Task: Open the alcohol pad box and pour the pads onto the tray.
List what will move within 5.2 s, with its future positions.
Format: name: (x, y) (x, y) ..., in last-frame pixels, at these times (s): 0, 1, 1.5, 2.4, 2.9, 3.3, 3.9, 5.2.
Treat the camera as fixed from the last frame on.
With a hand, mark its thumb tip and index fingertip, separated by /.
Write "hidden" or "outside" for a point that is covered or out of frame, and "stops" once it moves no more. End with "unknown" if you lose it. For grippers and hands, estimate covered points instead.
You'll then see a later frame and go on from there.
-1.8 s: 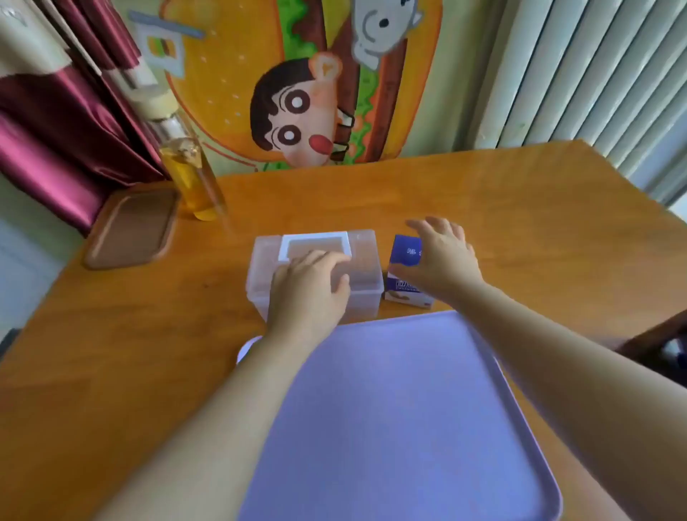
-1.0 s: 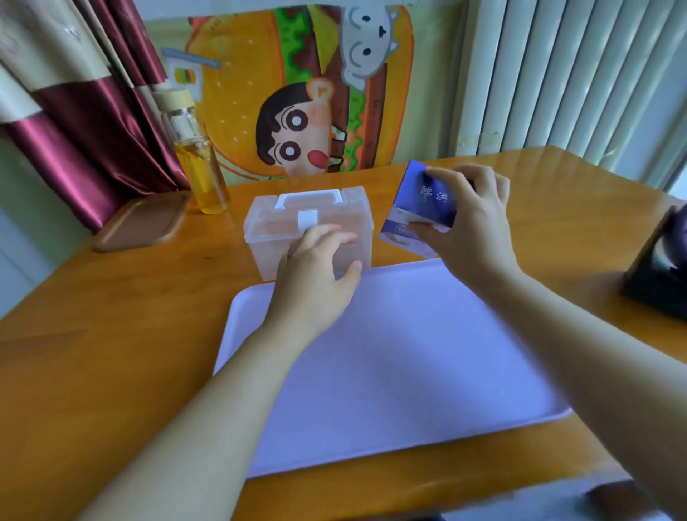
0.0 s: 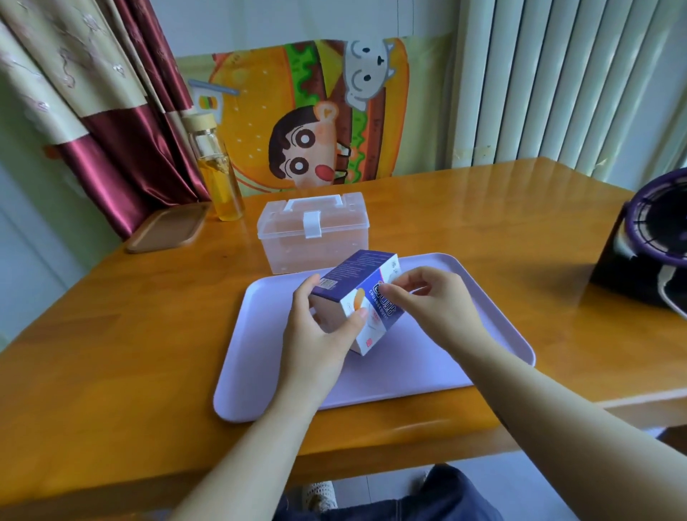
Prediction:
blue and white cardboard box: (359, 300) (356, 302) (358, 294) (352, 281) (351, 288) (364, 284) (374, 298) (339, 253)
thick stack of wrapped pads: hidden hidden hidden hidden hidden (407, 243) (418, 252) (365, 213)
left hand: (363, 303)/(325, 270) (323, 289)/(328, 279) (331, 280)/(324, 271) (324, 264)/(323, 255) (317, 276)/(338, 267) (340, 263)/(329, 246) (400, 343)/(366, 230) (364, 287)/(355, 173)
right hand: (382, 282)/(393, 290) (416, 280)/(414, 284) (383, 290)/(409, 240) (420, 258)/(399, 280) (390, 321)/(392, 228) (383, 323)/(377, 238) (382, 345)/(369, 246) (348, 244)/(342, 255)

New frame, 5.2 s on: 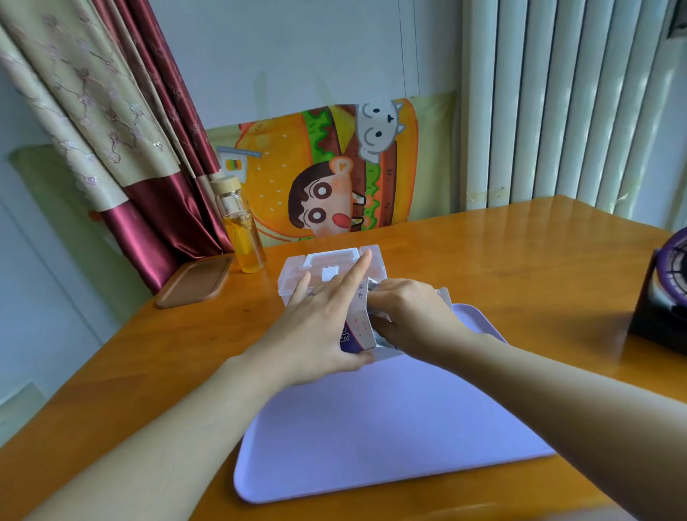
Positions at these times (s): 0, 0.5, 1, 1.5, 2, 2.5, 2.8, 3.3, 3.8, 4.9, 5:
blue and white cardboard box: (359, 322) (321, 344) (318, 311) (331, 294) (348, 318) (365, 322) (370, 317) (351, 321) (315, 317) (351, 308) (357, 307)
thick stack of wrapped pads: (381, 333) (370, 339) (392, 377) (398, 388) stops
loose bunch of wrapped pads: hidden hidden hidden (335, 289) (370, 303) (371, 310) (372, 314) (373, 321) (385, 354) (376, 397) (376, 397)
left hand: (385, 354)/(371, 245) (332, 369)/(333, 271) (301, 347)/(311, 259) (322, 333)/(315, 244) (359, 352)/(354, 245) (371, 353)/(384, 256) (367, 354)/(391, 249) (371, 360)/(355, 253) (317, 356)/(302, 258) (369, 341)/(352, 249) (373, 337)/(361, 249)
right hand: (367, 310)/(361, 319) (393, 326)/(383, 311) (404, 356)/(399, 322) (394, 357)/(380, 353) (378, 312)/(371, 284) (375, 313)/(355, 305) (382, 306)/(359, 303) (392, 315)/(376, 307) (407, 349)/(389, 331) (351, 339)/(335, 316) (354, 335)/(337, 313)

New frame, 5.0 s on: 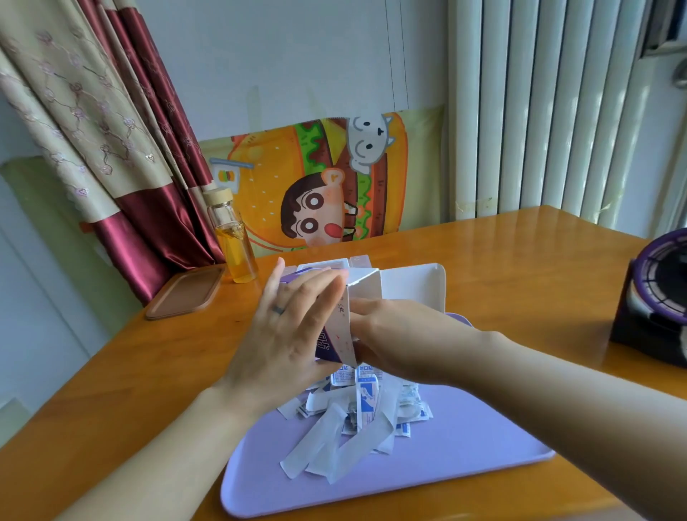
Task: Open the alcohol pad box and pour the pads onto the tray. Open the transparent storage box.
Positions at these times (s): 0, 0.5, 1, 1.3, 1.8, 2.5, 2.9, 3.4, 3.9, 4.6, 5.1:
blue and white cardboard box: (340, 319) (315, 319) (287, 309) (306, 291) (367, 271) (410, 282) (422, 282) stops
transparent storage box: (325, 266) (325, 266) (325, 266) (325, 266) (325, 266) (325, 266) (325, 266) (318, 273) (304, 275) stops
bunch of blue and white pads: hidden (353, 331) (368, 356) (370, 369) stops
left hand: (359, 348)/(344, 263) (327, 356)/(310, 265) (284, 346)/(277, 270) (318, 319)/(273, 249) (376, 312)/(328, 233) (338, 308)/(327, 268) (331, 305)/(328, 264) (302, 320)/(306, 298) (312, 261)/(308, 246) (300, 286)/(254, 260) (293, 274)/(259, 272)
right hand: (341, 346)/(324, 325) (370, 324)/(337, 320) (374, 372)/(362, 320) (351, 324)/(355, 288) (415, 279)/(412, 271) (452, 285)/(446, 288) (452, 273)/(467, 260) (345, 295)/(336, 268) (343, 287)/(330, 261) (340, 275)/(334, 257) (341, 268)/(340, 245)

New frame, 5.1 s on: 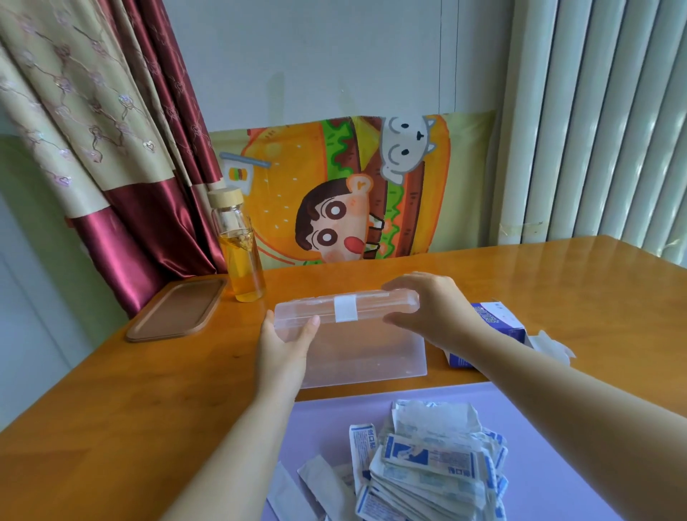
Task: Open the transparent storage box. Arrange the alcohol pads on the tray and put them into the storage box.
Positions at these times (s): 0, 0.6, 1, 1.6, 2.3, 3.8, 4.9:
transparent storage box: (352, 338) (353, 337) (355, 334) (365, 354) (369, 364) stops
bunch of blue and white pads: (427, 473) (427, 473) (427, 473) (427, 473) (417, 489) (426, 488) (455, 461)
left hand: (315, 312)/(270, 302) (326, 319)/(295, 307) (309, 344)/(301, 318) (312, 347)/(301, 320) (386, 520)/(396, 475) (416, 481)/(438, 464) (359, 456)/(395, 439)
right hand: (382, 310)/(380, 278) (396, 314)/(386, 280) (411, 252)/(402, 240) (406, 327)/(410, 304) (437, 468)/(424, 429) (427, 481)/(414, 489) (459, 493)/(453, 482)

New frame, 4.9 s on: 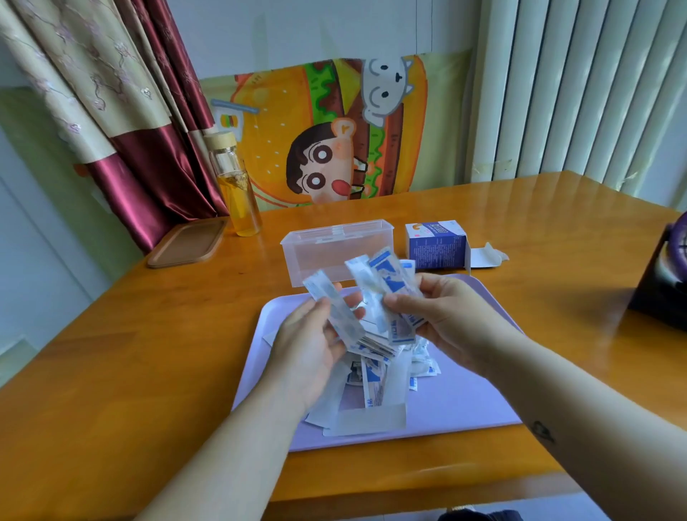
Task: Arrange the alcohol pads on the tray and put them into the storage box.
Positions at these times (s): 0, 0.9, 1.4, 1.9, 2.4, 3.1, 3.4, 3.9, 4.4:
bunch of blue and white pads: (386, 292) (412, 283) (370, 301) (411, 297) (401, 310) (398, 320) (393, 321) (412, 304) (436, 289)
small bunch of white pads: (335, 309) (306, 293) (303, 298) (299, 305) (294, 315) stops
small stack of blue and white pads: hidden hidden hidden hidden hidden hidden hidden (371, 344) (334, 323)
left hand: (327, 295)/(351, 286) (300, 295)/(306, 282) (340, 304)/(332, 286) (340, 296)/(351, 302) (374, 351)/(381, 335) (376, 348)/(377, 335) (376, 353)/(377, 335) (375, 354)/(369, 336) (351, 320)/(331, 326)
right hand: (384, 301)/(383, 302) (401, 287)/(392, 272) (361, 305)/(350, 298) (403, 302)/(396, 295) (400, 314)/(391, 317) (407, 311)/(395, 312) (392, 339)/(394, 321) (407, 317)/(412, 315) (423, 299)/(423, 294)

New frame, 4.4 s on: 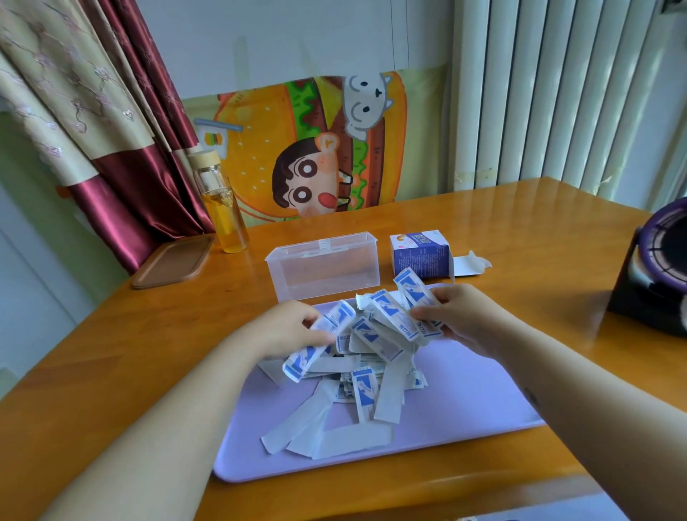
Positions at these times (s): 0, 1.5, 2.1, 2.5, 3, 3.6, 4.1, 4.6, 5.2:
bunch of blue and white pads: (419, 301) hidden (435, 318) stops
small stack of blue and white pads: (320, 339) (282, 351) (269, 355) (325, 352) (337, 371) (294, 346) (287, 359) (219, 367) (201, 378)
blue printed pad packet: (365, 394) (365, 394) (363, 399) (335, 351) (337, 375) hidden hidden hidden hidden
white pad packet: hidden hidden hidden (390, 386) (390, 386) (390, 386) (374, 331) (295, 319) hidden
left hand: (336, 335)/(316, 343) (292, 314)/(300, 324) (280, 326)/(284, 331) (341, 318)/(367, 338) (361, 342)/(382, 343) (297, 312)/(316, 315) (298, 332)/(309, 331) (243, 337)/(239, 340) (223, 347)/(220, 350)
right hand: (407, 311)/(407, 306) (366, 316)/(368, 307) (356, 385)/(363, 369) (331, 324)/(336, 328) (337, 428)/(295, 291) (402, 382)/(365, 364) (372, 324)/(370, 330) (305, 315)/(300, 319) (297, 360)/(295, 349)

